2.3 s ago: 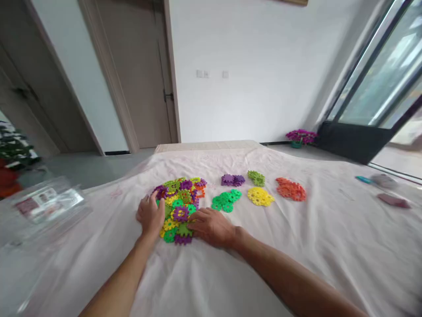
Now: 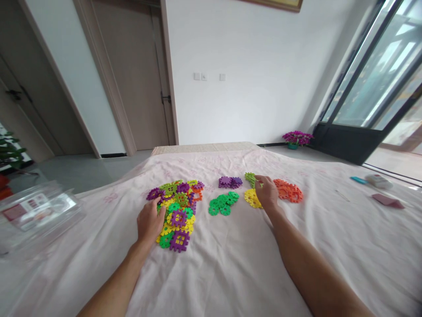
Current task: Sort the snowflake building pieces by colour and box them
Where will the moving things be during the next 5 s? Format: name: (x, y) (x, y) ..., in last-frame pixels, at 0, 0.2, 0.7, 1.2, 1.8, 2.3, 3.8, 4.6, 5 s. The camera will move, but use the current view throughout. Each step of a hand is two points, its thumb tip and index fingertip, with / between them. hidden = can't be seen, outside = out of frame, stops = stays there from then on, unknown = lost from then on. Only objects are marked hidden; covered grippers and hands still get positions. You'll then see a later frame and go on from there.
green round snowflake piece: (189, 212) (189, 212) (189, 212) (192, 216) (200, 216) (227, 200) hidden hidden hidden
yellow round snowflake piece: (191, 219) (191, 219) (191, 219) (191, 219) (191, 219) (191, 219) (250, 193) hidden hidden
right hand: (257, 182)/(254, 177) (232, 187)/(227, 186) (193, 225)/(183, 213) (195, 221)/(190, 216) (202, 214)/(199, 215) (222, 196)/(219, 195) (254, 188)/(248, 188) (236, 200)/(228, 197) (233, 200)/(223, 194)

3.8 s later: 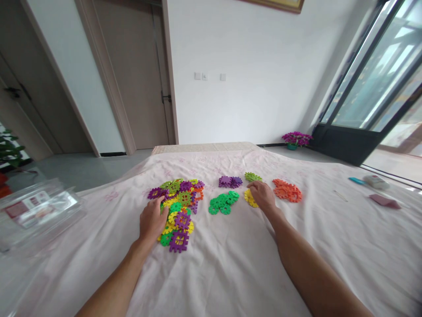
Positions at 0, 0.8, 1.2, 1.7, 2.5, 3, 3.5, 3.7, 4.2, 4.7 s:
purple square piece: (183, 220) (183, 220) (183, 220) (183, 220) (186, 220) (232, 184) stops
right hand: (254, 187)/(248, 187) (236, 199)/(229, 196) (233, 199)/(223, 193) (210, 209)/(202, 205) (191, 226)/(189, 224) (233, 185)/(230, 186) (237, 189)/(232, 185) (235, 191)/(229, 186) (198, 227)/(188, 221) (183, 254)/(178, 246)

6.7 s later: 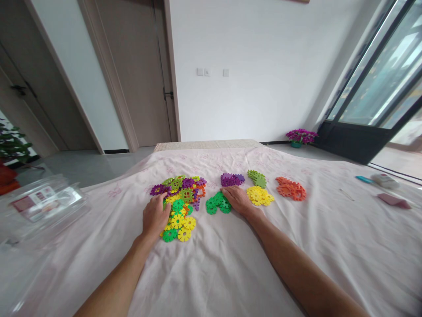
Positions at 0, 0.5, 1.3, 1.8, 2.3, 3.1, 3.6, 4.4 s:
yellow round snowflake piece: (189, 223) (189, 223) (209, 202) (254, 190) hidden hidden hidden hidden
yellow round snowflake piece: hidden hidden (189, 227) (189, 227) (189, 227) (189, 227) (183, 225) (250, 189)
right hand: (223, 190)/(220, 192) (203, 216)/(199, 211) (211, 199)/(208, 199) (261, 186)/(256, 185) (224, 197)/(218, 197) (190, 234)/(184, 219) (187, 239)/(181, 226) (254, 186)/(249, 183)

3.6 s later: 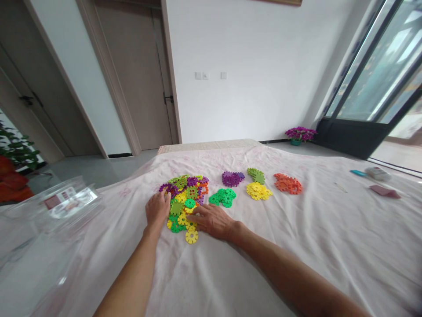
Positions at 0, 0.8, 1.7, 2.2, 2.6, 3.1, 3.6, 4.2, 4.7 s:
yellow round snowflake piece: (190, 217) (250, 185) hidden hidden hidden hidden hidden hidden hidden
green round snowflake piece: hidden (195, 221) (194, 223) (200, 218) (227, 190) stops
yellow round snowflake piece: (191, 236) (191, 236) (191, 236) (191, 236) (191, 236) (191, 236) (192, 230) (245, 184) (255, 188)
right hand: (194, 229)/(188, 219) (253, 182)/(249, 179) (197, 230)/(193, 220) (200, 216)/(201, 219) (230, 187)/(228, 193) (210, 209)/(206, 212) (191, 238)/(192, 234) (249, 182)/(245, 181) (265, 182)/(262, 179)

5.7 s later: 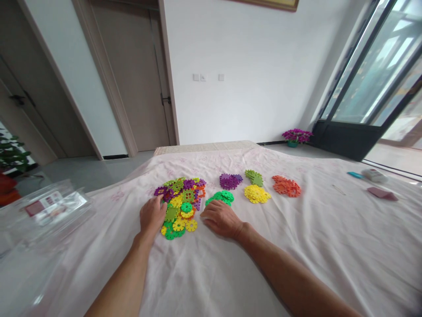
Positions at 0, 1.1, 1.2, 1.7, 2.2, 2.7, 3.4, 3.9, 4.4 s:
yellow round snowflake piece: (191, 225) (197, 217) (205, 208) (257, 190) (254, 191) hidden hidden hidden hidden
right hand: (204, 221)/(202, 220) (203, 214)/(202, 219) (210, 207)/(209, 212) (255, 186)/(253, 187) (265, 186)/(262, 186) (262, 183)/(259, 188) (245, 178)/(243, 180) (189, 215)/(187, 206) (191, 214)/(196, 216)

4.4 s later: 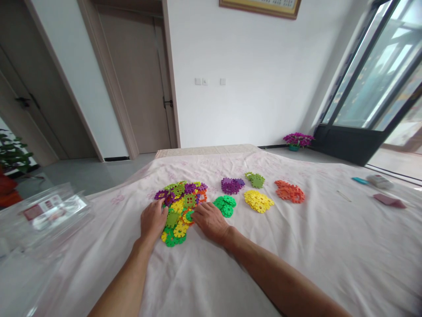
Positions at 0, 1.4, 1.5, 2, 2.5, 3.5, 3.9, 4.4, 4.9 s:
green round snowflake piece: (190, 216) (193, 222) (193, 222) (195, 215) (229, 199) hidden hidden hidden hidden
yellow round snowflake piece: hidden (188, 222) (188, 222) (188, 222) (188, 222) (189, 222) (204, 205) (251, 193) hidden
right hand: (192, 220)/(197, 222) (206, 212)/(203, 207) (198, 223)/(195, 213) (198, 217)/(196, 217) (227, 195)/(225, 197) (189, 231)/(188, 226) (207, 205)/(205, 206) (255, 190)/(250, 188) (247, 191)/(242, 187)

